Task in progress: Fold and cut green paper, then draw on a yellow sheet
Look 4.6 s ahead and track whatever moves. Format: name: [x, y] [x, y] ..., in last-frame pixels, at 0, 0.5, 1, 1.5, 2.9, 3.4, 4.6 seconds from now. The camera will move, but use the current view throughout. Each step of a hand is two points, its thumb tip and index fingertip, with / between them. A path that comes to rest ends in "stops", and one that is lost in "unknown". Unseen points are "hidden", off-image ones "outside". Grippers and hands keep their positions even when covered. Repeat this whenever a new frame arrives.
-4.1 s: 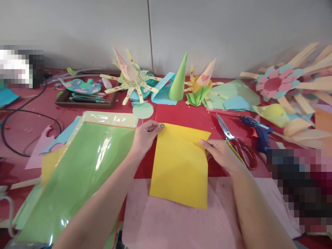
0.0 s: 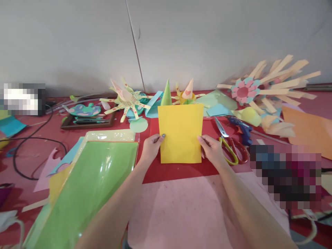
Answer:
yellow paper sheet: [181, 134] [183, 136] [182, 126] [185, 127] hidden [184, 137] [188, 149]
pink pen: [207, 118] [207, 118] [207, 118] [207, 118] [207, 118] [207, 118] [197, 122]
left hand: [165, 136]/[158, 145] [166, 137]/[161, 145] [171, 139]/[170, 145] [173, 141]/[172, 147] [178, 158]/[176, 141] [170, 153]/[171, 140] [176, 153]/[176, 141]
right hand: [198, 138]/[199, 145] [200, 140]/[207, 149] [202, 136]/[203, 147] [197, 138]/[200, 144] unknown

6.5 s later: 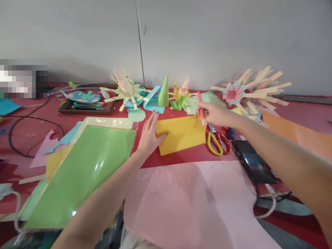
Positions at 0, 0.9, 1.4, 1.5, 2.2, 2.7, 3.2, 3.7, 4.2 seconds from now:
yellow paper sheet: [181, 134] [176, 127] [176, 126] [176, 126] [177, 123] stops
pink pen: [201, 108] [198, 133] [200, 138] [200, 139] [180, 122] [182, 125] [183, 126] [180, 126] [179, 128]
left hand: [165, 132]/[159, 113] [175, 146]/[175, 133] [172, 148]/[182, 137] [174, 150]/[183, 140] [181, 148]/[179, 138] [180, 152]/[176, 139] [179, 153]/[175, 140] [175, 155]/[171, 141] [174, 153]/[172, 139]
right hand: [203, 117]/[199, 115] [197, 137]/[192, 137] [193, 141]/[192, 133] [192, 141]/[191, 132] [182, 114]/[172, 120] [176, 121]/[172, 124] [173, 123]/[174, 130] [170, 122]/[172, 129] [168, 126]/[174, 133]

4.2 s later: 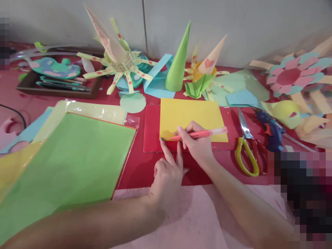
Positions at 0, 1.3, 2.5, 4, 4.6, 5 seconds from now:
left hand: [182, 166]/[182, 145] [182, 165]/[182, 144] [187, 168]/[181, 145] [174, 165]/[181, 146] [186, 168]/[182, 144] [181, 164]/[181, 143]
right hand: [179, 127]/[187, 139] [177, 130]/[186, 142] [176, 131]/[182, 139] [176, 130]/[184, 141] [187, 123]/[182, 133] [178, 123]/[181, 132]

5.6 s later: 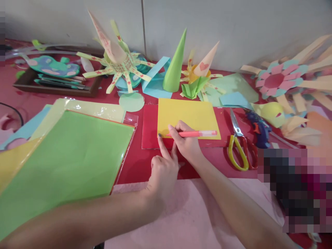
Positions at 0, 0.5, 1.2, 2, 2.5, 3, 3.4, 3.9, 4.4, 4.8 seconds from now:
pink pen: [192, 133] [186, 129] [186, 128] [188, 128] [188, 130] [190, 130] [190, 133] [189, 133] [190, 131] [189, 130]
left hand: [177, 161]/[177, 142] [165, 162]/[167, 155] [166, 160]/[167, 152] [161, 163]/[168, 153] [162, 161]/[168, 151] [165, 161]/[172, 148] [163, 162]/[169, 151] [163, 162]/[171, 150] [172, 159]/[174, 144] [171, 159]/[175, 144]

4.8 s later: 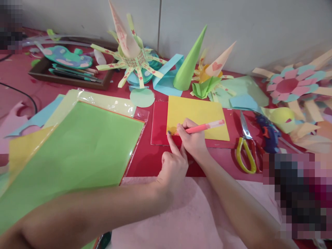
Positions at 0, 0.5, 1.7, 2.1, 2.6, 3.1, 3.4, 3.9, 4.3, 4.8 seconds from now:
pink pen: [200, 128] [202, 130] [203, 130] [201, 130] [200, 132] [211, 126] [204, 129] [201, 128] [201, 131] [213, 126]
left hand: [178, 156]/[183, 142] [171, 158]/[179, 146] [183, 158]/[185, 139] [174, 157]/[182, 142] [169, 158]/[177, 146] [184, 159]/[187, 139] [186, 160]/[185, 140] [184, 159]/[184, 141] [174, 157]/[183, 141] [183, 158]/[187, 139]
right hand: [179, 125]/[188, 134] [182, 123]/[189, 133] [182, 122]/[190, 134] [180, 123]/[189, 134] [182, 123]/[189, 133] [189, 119]/[196, 130] [182, 122]/[191, 133] [180, 124]/[189, 134] [182, 122]/[190, 133] [191, 119]/[198, 130]

